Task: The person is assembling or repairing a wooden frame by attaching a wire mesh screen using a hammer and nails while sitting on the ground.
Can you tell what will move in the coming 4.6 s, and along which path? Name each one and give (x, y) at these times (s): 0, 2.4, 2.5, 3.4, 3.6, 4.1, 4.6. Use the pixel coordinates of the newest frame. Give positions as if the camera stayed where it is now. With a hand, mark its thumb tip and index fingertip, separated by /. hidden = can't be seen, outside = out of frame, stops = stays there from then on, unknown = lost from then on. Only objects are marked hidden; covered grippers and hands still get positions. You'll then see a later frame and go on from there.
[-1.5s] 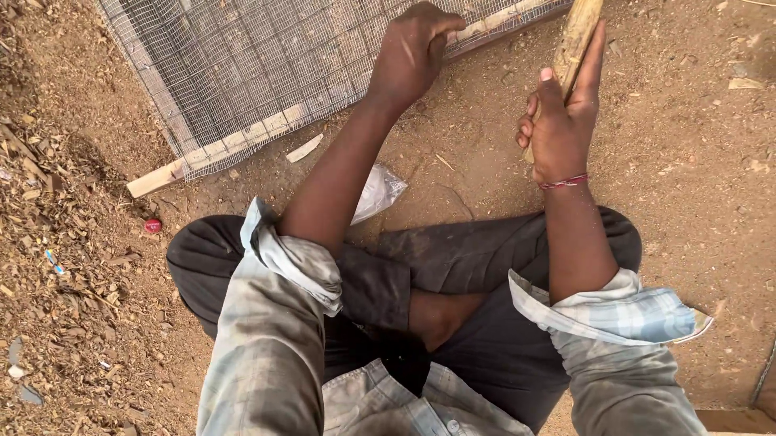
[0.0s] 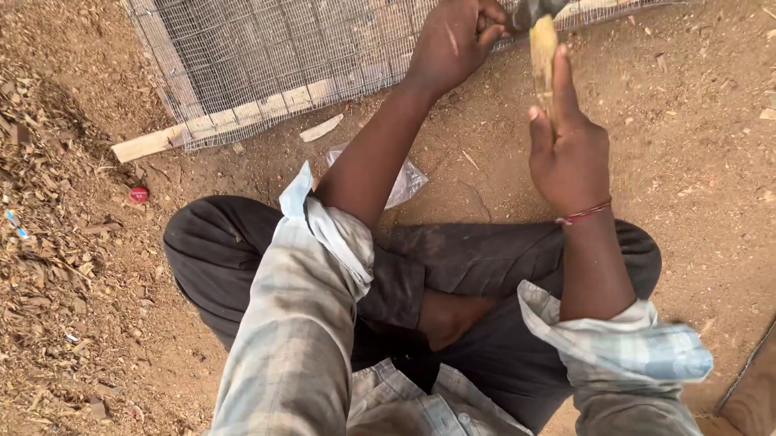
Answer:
wooden-handled ball-peen hammer: (546, 67) (610, 51) (672, 64) (543, 239) stops
wooden frame with wire mesh: (303, 51) (303, 51) (303, 51) outside outside outside (349, 31)
left hand: (506, 26)/(500, 19) (486, 59)/(488, 11) unknown
right hand: (542, 98)/(577, 47) (586, 80)/(651, 29) (604, 100)/(686, 61) (722, 69)/outside (727, 62)/(768, 39) (540, 133)/(569, 113) (520, 195)/(558, 141)

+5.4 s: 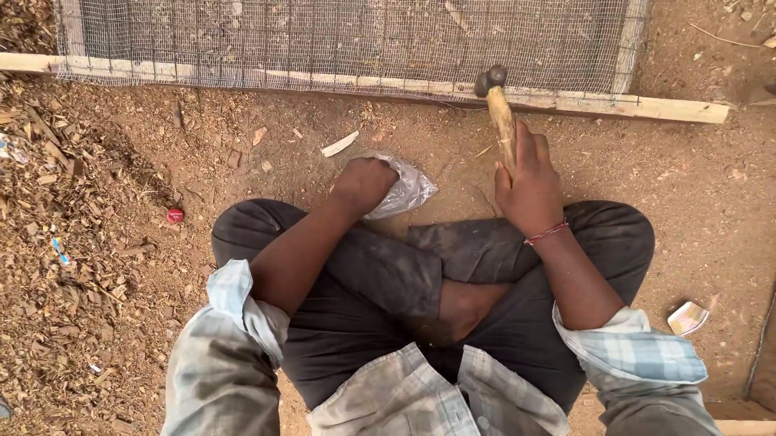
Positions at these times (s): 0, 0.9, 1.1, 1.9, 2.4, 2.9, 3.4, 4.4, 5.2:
wooden-handled ball-peen hammer: (504, 127) (516, 123) (512, 114) (478, 100) (491, 97) (481, 113) (482, 113) (506, 103) (540, 105)
left hand: (381, 180)/(383, 183) (456, 77)/(459, 72) (453, 77)/(459, 69) (448, 79)/(436, 57) (439, 90)/(431, 62) (438, 91)/(428, 65) (429, 95)/(426, 73) (431, 91)/(422, 71) (384, 155)/(385, 156)
right hand: (501, 168)/(523, 119) (509, 164)/(536, 111) (503, 152)/(532, 100) (482, 131)/(502, 74) (502, 132)/(524, 86) (493, 129)/(517, 85) (487, 138)/(502, 88) (502, 139)/(518, 92) (527, 138)/(556, 100)

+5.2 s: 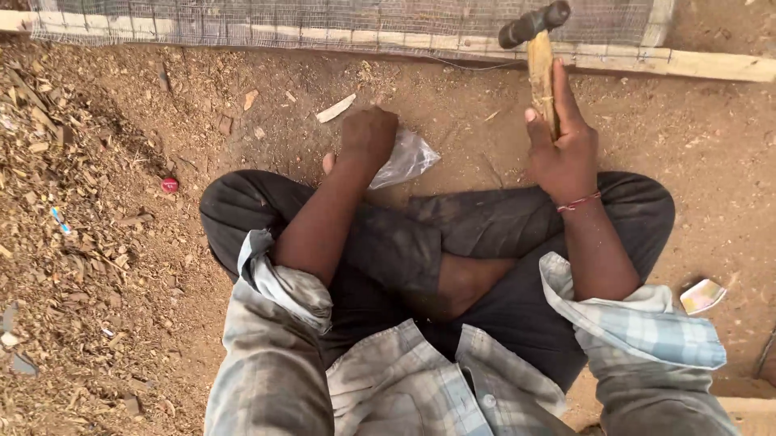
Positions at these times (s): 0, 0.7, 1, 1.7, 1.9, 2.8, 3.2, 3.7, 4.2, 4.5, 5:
wooden-handled ball-peen hammer: (542, 79) (685, 110) (677, 106) (660, 112) (656, 113) (635, 101) (639, 101) (635, 96) (679, 89) (652, 96) (722, 96)
left hand: (381, 137)/(383, 137) (388, 146)/(389, 142) (493, 91)/(508, 79) (566, 57)/(583, 40) (572, 61)/(579, 49) (574, 61)/(580, 54) (571, 57)/(587, 52) (573, 60)/(579, 51) (580, 57)/(581, 28) (578, 58)/(584, 25) (537, 72)/outside
right hand: (529, 117)/(562, 72) (656, 129)/(709, 100) (653, 122)/(707, 87) (637, 131)/(685, 92) (634, 131)/(679, 92) (611, 127)/(660, 85) (616, 126)/(661, 85) (614, 128)/(664, 81) (641, 126)/(701, 76) (622, 129)/(677, 92) (689, 134)/(774, 107)

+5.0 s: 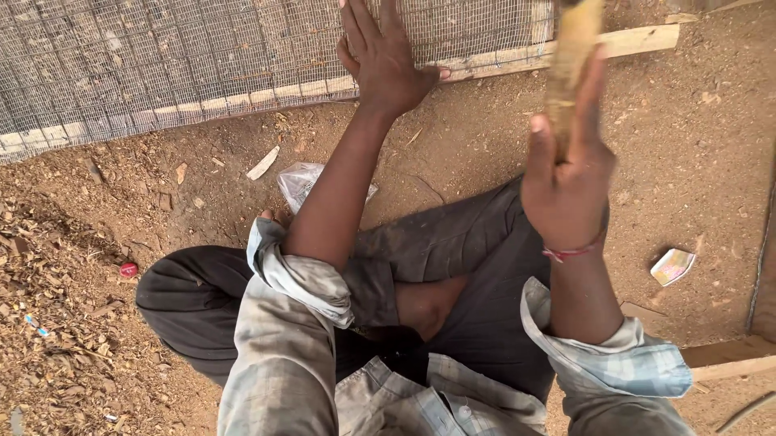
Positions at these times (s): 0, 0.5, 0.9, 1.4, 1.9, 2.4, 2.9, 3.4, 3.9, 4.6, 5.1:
wooden-handled ball-peen hammer: (569, 67) (492, 92) (499, 97) (473, 82) (527, 75) (522, 88) (515, 120) (535, 114) (599, 105) (586, 103) (606, 91)
left hand: (438, 69)/outside (430, 69)/outside (435, 71)/outside (429, 76)/outside (429, 73)/outside (404, 82)/(362, 4) (311, 193)/(312, 190) (313, 192)/(314, 187) (463, 101)/(465, 101) (538, 18)/(538, 15) (545, 13)/(547, 11)
right hand: (552, 111)/(620, 66) (502, 126)/(550, 83) (490, 127)/(534, 87) (501, 114)/(514, 60) (518, 109)/(524, 52) (519, 131)/(531, 68) (505, 141)/(528, 89) (528, 133)/(551, 86) (590, 120)/(630, 88) (582, 117)/(612, 86) (583, 114)/(628, 82)

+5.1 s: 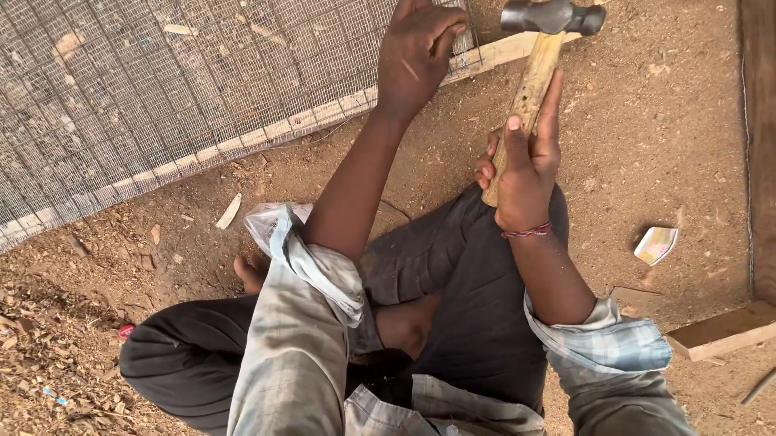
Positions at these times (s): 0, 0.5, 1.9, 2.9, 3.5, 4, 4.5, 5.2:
wooden-handled ball-peen hammer: (531, 91) (522, 63) (583, 39) (647, 21) (511, 68) (514, 69) (508, 75) (509, 82)
left hand: (461, 23)/(462, 22) (461, 33)/outside (426, 23)/outside (431, 35)/outside (432, 35)/(425, 7) (433, 39)/(431, 22) (294, 236)/(288, 233) (295, 223)/(298, 218)
right hand: (510, 118)/(553, 77) (512, 99)/(553, 37) (543, 87)/(591, 31) (588, 72)/outside (531, 94)/(557, 31) (517, 104)/(524, 39) (507, 109)/(524, 52) (506, 112)/(522, 53)

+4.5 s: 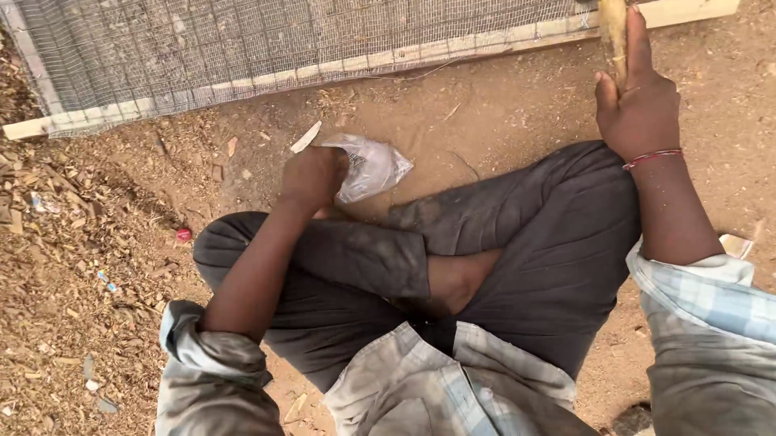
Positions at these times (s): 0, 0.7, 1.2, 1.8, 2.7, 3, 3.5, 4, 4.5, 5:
wooden-handled ball-peen hammer: (615, 42) (617, 48) (614, 40) (607, 39) (613, 35) (611, 32) outside outside outside outside
left hand: (353, 171)/(348, 167) (354, 161)/(357, 157) (348, 162)/(356, 156) (454, 14)/(455, 7) outside outside outside outside outside outside
right hand: (602, 80)/(643, 17) (602, 81)/(643, 15) (600, 78)/(640, 10) (594, 80)/(633, 9) (595, 72)/(638, 6) (594, 71)/(640, 2) outside outside outside outside

